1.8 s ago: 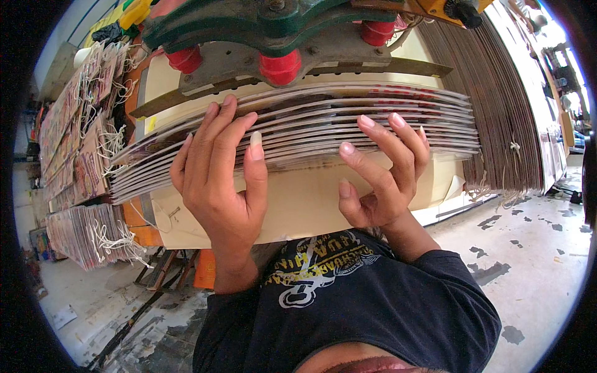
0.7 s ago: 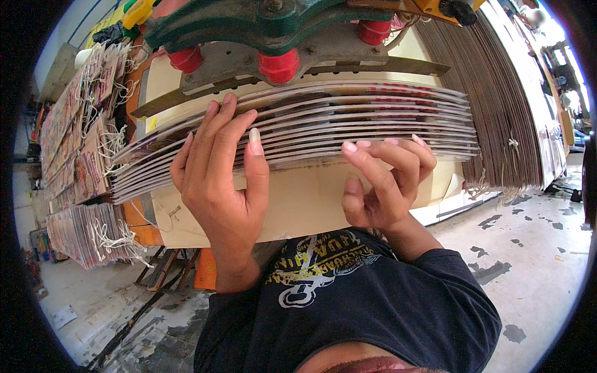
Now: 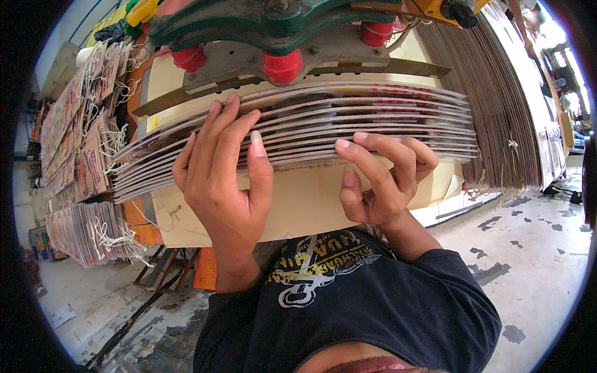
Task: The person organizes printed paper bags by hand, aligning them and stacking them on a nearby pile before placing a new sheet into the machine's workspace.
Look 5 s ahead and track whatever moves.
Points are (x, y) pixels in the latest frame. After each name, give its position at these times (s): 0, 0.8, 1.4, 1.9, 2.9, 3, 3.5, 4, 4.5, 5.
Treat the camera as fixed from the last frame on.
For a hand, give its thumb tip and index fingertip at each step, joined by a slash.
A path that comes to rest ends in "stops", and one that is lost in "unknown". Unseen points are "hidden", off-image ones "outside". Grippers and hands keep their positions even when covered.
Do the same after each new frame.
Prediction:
bundle of printed paper bags: (298, 129) (298, 129) (299, 130) (298, 131) (289, 135) (290, 139) (292, 138) (305, 132) (312, 130) (352, 118)
left hand: (255, 143)/(253, 112) (249, 147)/(250, 117) (250, 150)/(253, 112) (250, 144)/(252, 116) (251, 149)/(255, 117) (252, 149)/(256, 120) (251, 146)/(255, 121) (247, 146)/(251, 121) (240, 143)/(240, 106) (244, 146)/(242, 113)
right hand: (354, 174)/(345, 145) (353, 166)/(344, 140) (348, 162)/(340, 127) (342, 158)/(340, 126) (325, 153)/(340, 105) (328, 151)/(344, 110) (329, 149)/(341, 114) (317, 152)/(339, 112) (309, 156)/(332, 108) (457, 159)/(497, 138)

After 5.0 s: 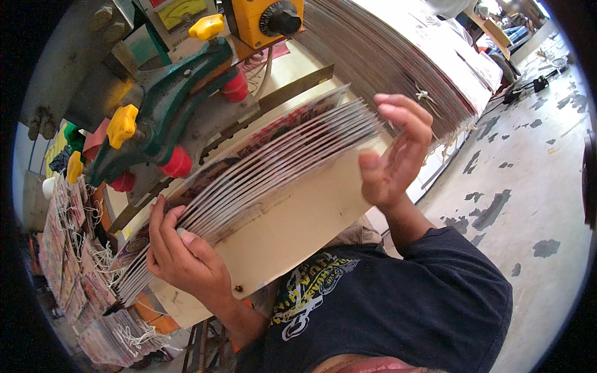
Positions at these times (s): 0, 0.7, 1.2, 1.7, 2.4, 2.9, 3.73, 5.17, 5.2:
bundle of printed paper bags: (257, 168) (261, 166) (258, 174) (252, 179) (251, 183) (245, 189) (212, 199) (216, 206) (218, 207)
left hand: (184, 232)/(174, 207) (183, 234)/(176, 212) (185, 233)/(178, 210) (184, 227)/(175, 205) (215, 230)/(175, 215) (196, 264)/(147, 236) (155, 279)/(120, 264) (160, 277)/(136, 270) (162, 279)/(135, 272)
right hand: (354, 154)/(388, 107) (358, 159)/(346, 110) (348, 156)/(336, 114) (347, 164)/(336, 123) (350, 177)/(326, 116) (350, 172)/(335, 133) (369, 144)/(362, 119) (368, 140)/(362, 112) (367, 139)/(363, 111)

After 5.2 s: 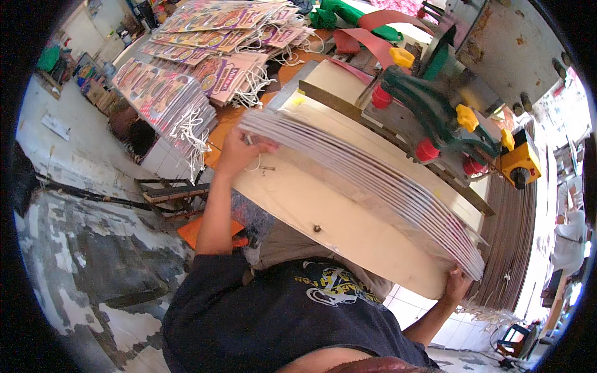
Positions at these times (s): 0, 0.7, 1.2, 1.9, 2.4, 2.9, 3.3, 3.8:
bundle of printed paper bags: (371, 183) (379, 186) (371, 217) (370, 210) (383, 214) (404, 213) (446, 169) (250, 12)
left hand: (273, 149)/(265, 118) (272, 148)/(269, 119) (252, 172)/(242, 136) (337, 226)/(362, 156) (343, 218)/(356, 174) (356, 223)/(356, 183) (331, 210)/(322, 150) (207, 130)/(195, 87)
right hand: (455, 264)/(467, 251) (463, 263)/(470, 233) (439, 286)/(456, 256) (435, 279)/(450, 254) (439, 277)/(448, 255) (473, 265)/(494, 237) (471, 244)/(479, 218) (442, 237)/(452, 219)

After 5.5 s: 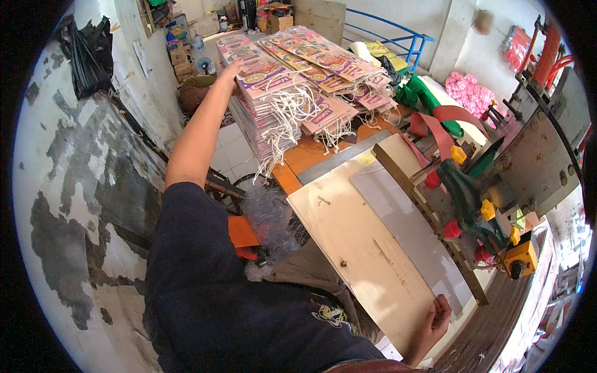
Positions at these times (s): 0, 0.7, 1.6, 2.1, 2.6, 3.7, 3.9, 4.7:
bundle of printed paper bags: (257, 73) (242, 71) (246, 73) (247, 73) (243, 72) (245, 75) (242, 74) (247, 75)
left hand: (241, 59)/(245, 65) (227, 63)/(230, 68) (225, 60)/(225, 69) (223, 60)/(224, 68) (217, 63)/(221, 69) (208, 60)/(214, 63) (209, 68)/(214, 66) (217, 57)/(223, 59)

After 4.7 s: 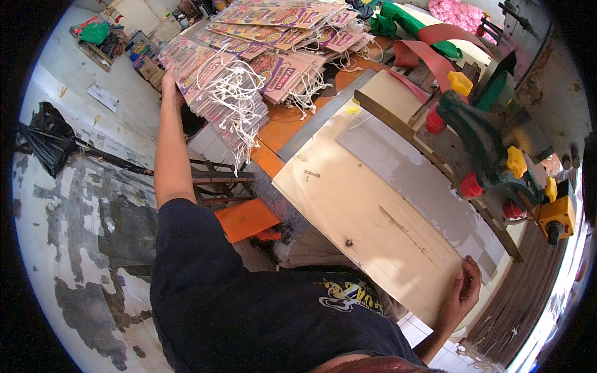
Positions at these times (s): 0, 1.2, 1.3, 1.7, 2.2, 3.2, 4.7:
bundle of printed paper bags: (201, 67) (228, 74) stops
single printed bag with grey back: (420, 183) (420, 183) (420, 183) (420, 183) (420, 183) (420, 183) (409, 214)
left hand: (173, 61)/(182, 60) (221, 26)/(234, 19) (259, 42)/(262, 47) (258, 58)/(252, 76) (261, 53)/(259, 75) (271, 36)/(287, 16) (317, 154)/(315, 139)
right hand: (462, 273)/(465, 264) (462, 272)/(465, 264) (464, 273)/(465, 265) (463, 272)/(465, 265) (461, 275)/(464, 265) (462, 276)/(465, 267) (435, 293)/(456, 274)

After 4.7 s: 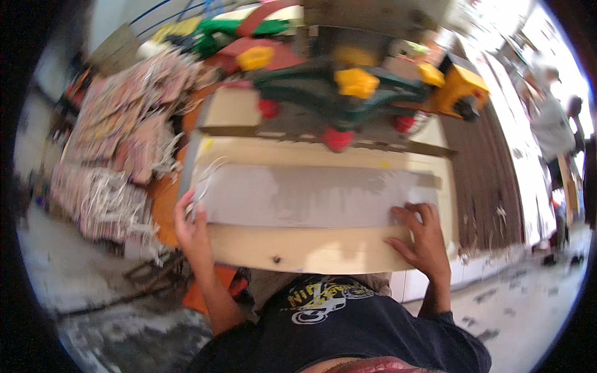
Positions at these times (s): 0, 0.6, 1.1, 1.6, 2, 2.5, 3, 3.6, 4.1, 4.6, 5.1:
single printed bag with grey back: (315, 197) (301, 204) (319, 171) (331, 165) (325, 169) (322, 163) (315, 157) (316, 164) (325, 168) (324, 166) (321, 162)
left hand: (201, 207)/(193, 194) (159, 234)/(165, 197) (170, 173)/(177, 153) (201, 174)/(189, 163) (200, 174)/(184, 164) (196, 170)/(182, 159) (191, 166)/(182, 157) (184, 171)/(179, 163) (182, 174)/(173, 169) (169, 179)/(152, 177) (200, 171)/(174, 163)
right hand: (392, 241)/(399, 212) (416, 230)/(413, 208) (449, 188)/(454, 173) (449, 180)/(474, 166) (435, 187)/(438, 182) (431, 187)/(443, 173) (425, 183)/(442, 171) (425, 186)/(443, 173) (427, 188)/(444, 175) (437, 190)/(456, 178) (431, 192)/(451, 177)

